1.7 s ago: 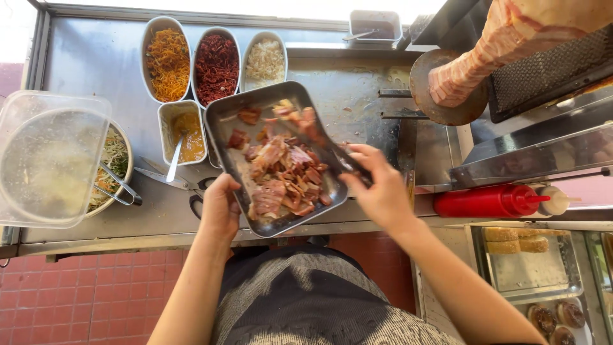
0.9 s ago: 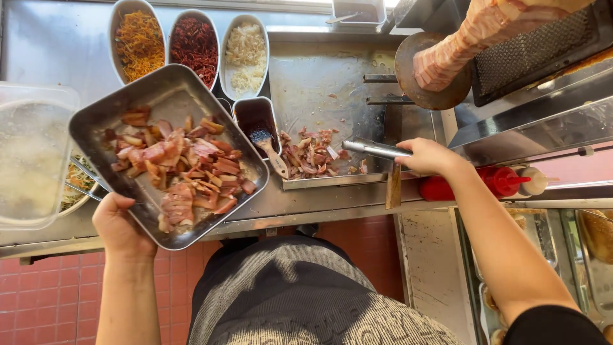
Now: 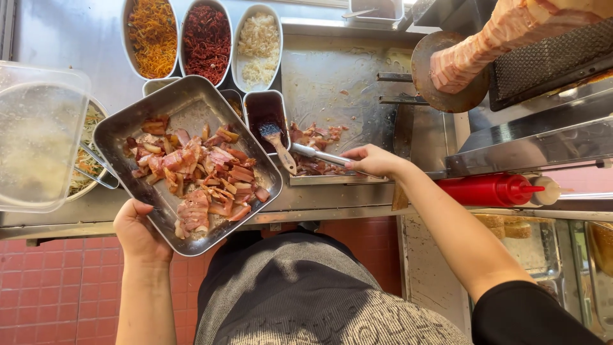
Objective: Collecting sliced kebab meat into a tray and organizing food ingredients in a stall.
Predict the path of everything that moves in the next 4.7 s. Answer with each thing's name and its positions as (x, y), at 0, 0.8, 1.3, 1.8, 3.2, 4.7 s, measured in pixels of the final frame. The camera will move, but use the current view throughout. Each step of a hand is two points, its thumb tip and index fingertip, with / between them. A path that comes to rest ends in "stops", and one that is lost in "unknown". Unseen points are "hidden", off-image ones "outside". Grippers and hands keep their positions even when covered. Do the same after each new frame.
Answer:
rectangular metal tray: (188, 165) (266, 141) (231, 148) (192, 154) (201, 165) (262, 143)
metal tongs: (328, 157) (324, 163) (370, 131) (335, 137) (365, 164) (332, 162)
left hand: (146, 204)/(156, 181) (220, 166)/(229, 160) (190, 178)/(201, 158) (149, 194)/(160, 170) (160, 204)/(172, 179) (217, 168)/(227, 156)
right hand: (346, 168)/(339, 161) (354, 185)/(347, 148) (390, 152)/(390, 129) (351, 149)/(345, 132) (382, 168)/(375, 165) (358, 186)/(353, 150)

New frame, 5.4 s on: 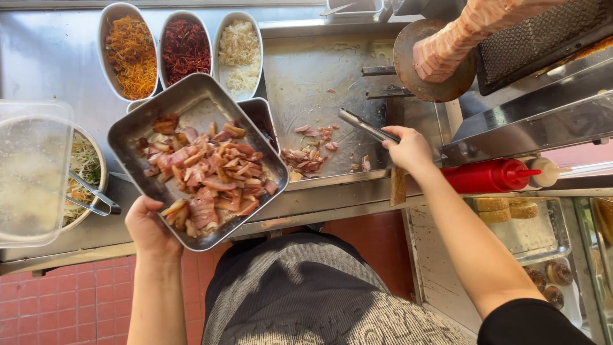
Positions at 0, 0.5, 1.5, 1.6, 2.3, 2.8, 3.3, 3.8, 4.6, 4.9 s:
rectangular metal tray: (198, 161) (169, 177) (179, 174) (178, 176) (166, 184) (175, 183) (221, 168) (223, 161) (179, 171) (175, 181)
metal tongs: (372, 129) (330, 128) (342, 137) (360, 137) (319, 163) (323, 161) (296, 148) (278, 183) (314, 152) (348, 137)
left hand: (158, 202)/(168, 177) (131, 223)/(140, 198) (142, 220)/(151, 194) (142, 221)/(151, 196) (132, 234)/(138, 209) (138, 228)/(145, 205) (176, 205)/(186, 177) (180, 199)/(192, 179) (142, 219)/(161, 193) (140, 228)/(152, 197)
right hand: (382, 144)/(382, 131) (344, 140)/(341, 126) (361, 145)/(354, 133) (377, 141)/(370, 128) (337, 166)/(329, 160) (344, 166)/(333, 157) (322, 165)/(310, 143) (318, 190)/(305, 164) (334, 157)/(328, 146) (362, 150)/(356, 138)

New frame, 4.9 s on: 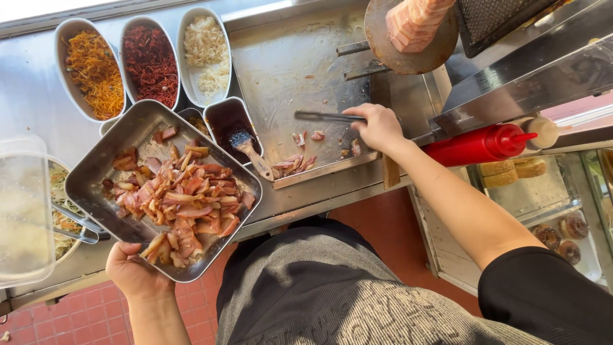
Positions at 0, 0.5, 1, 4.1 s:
rectangular metal tray: (164, 190) (175, 182) (179, 182) (201, 161)
metal tongs: (335, 118) (357, 129) (382, 134) (327, 139)
left hand: (135, 242)/(144, 209) (145, 231)/(154, 201) (150, 231)/(159, 202) (177, 225)/(181, 204)
right hand: (351, 129)/(344, 118) (371, 138)/(364, 128) (404, 128)/(406, 131) (352, 139)/(354, 133)

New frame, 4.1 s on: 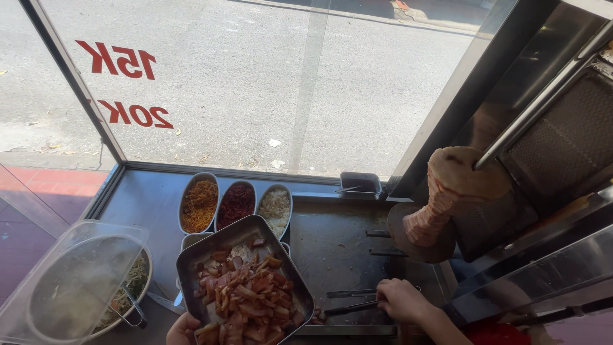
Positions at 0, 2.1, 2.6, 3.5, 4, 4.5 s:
rectangular metal tray: (244, 286) (199, 292) (151, 317) (176, 302) (193, 274) (198, 280)
metal tongs: (356, 301) hidden hidden (334, 249) (368, 281) (337, 279)
left hand: (197, 339)/(210, 320) (140, 336)/(162, 316) outside (108, 344)/(130, 323) (140, 306)/(158, 286) (150, 315)/(167, 291)

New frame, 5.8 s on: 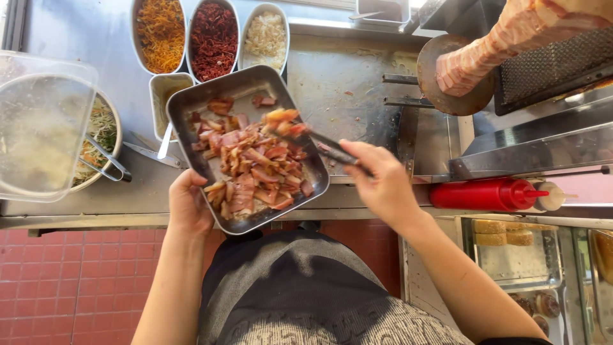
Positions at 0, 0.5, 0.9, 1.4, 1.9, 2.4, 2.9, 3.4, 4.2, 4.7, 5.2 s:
rectangular metal tray: (248, 149) (250, 151) (237, 155) (173, 146) (178, 149) (179, 145) (173, 152) (169, 158) (186, 154) (235, 151) (206, 152)
metal tongs: (328, 149) (285, 165) (300, 166) (357, 163) (336, 164) (330, 156) (350, 153) (323, 158) (336, 148) (284, 172) (371, 148)
bunch of sliced kebab meat: (284, 123) (239, 147) (235, 140) (180, 135) (185, 136) (188, 132) (181, 139) (177, 144) (193, 141) (236, 137) (210, 140)
left hand: (202, 177)/(215, 161) (205, 180)/(218, 167) (192, 187)/(206, 174) (132, 194)/(144, 172) (137, 197)/(149, 169) (141, 194)/(157, 167) (133, 200)/(144, 173) (127, 207)/(138, 181) (143, 196)/(156, 172) (190, 182)/(203, 166) (165, 191)/(179, 170)
right hand: (348, 168)/(348, 141) (317, 187)/(307, 163) (335, 195)/(325, 165) (373, 176)/(368, 164) (353, 170)/(348, 157) (346, 161)/(339, 151) (373, 157)/(356, 143) (345, 166)/(328, 148) (360, 160)/(349, 146) (322, 193)/(310, 163) (392, 159)/(383, 142)

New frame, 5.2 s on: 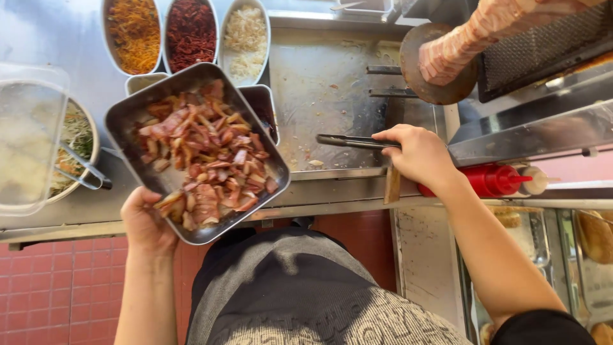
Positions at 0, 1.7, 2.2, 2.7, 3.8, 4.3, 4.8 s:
rectangular metal tray: (197, 153) hidden hidden (245, 157) (152, 157) (155, 161) (151, 167)
metal tongs: (362, 142) (510, 240) (572, 197) (407, 133) (341, 167) (339, 162) (335, 149)
bunch of sliced kebab meat: (201, 142) hidden hidden (242, 154) (161, 144) (164, 148) (161, 154)
right hand: (383, 152)/(374, 135) (509, 257)/(512, 234) (564, 247)/outside (431, 172)/(459, 108) (364, 172)/(360, 167) (360, 167)/(358, 163) (350, 155)/(348, 149)

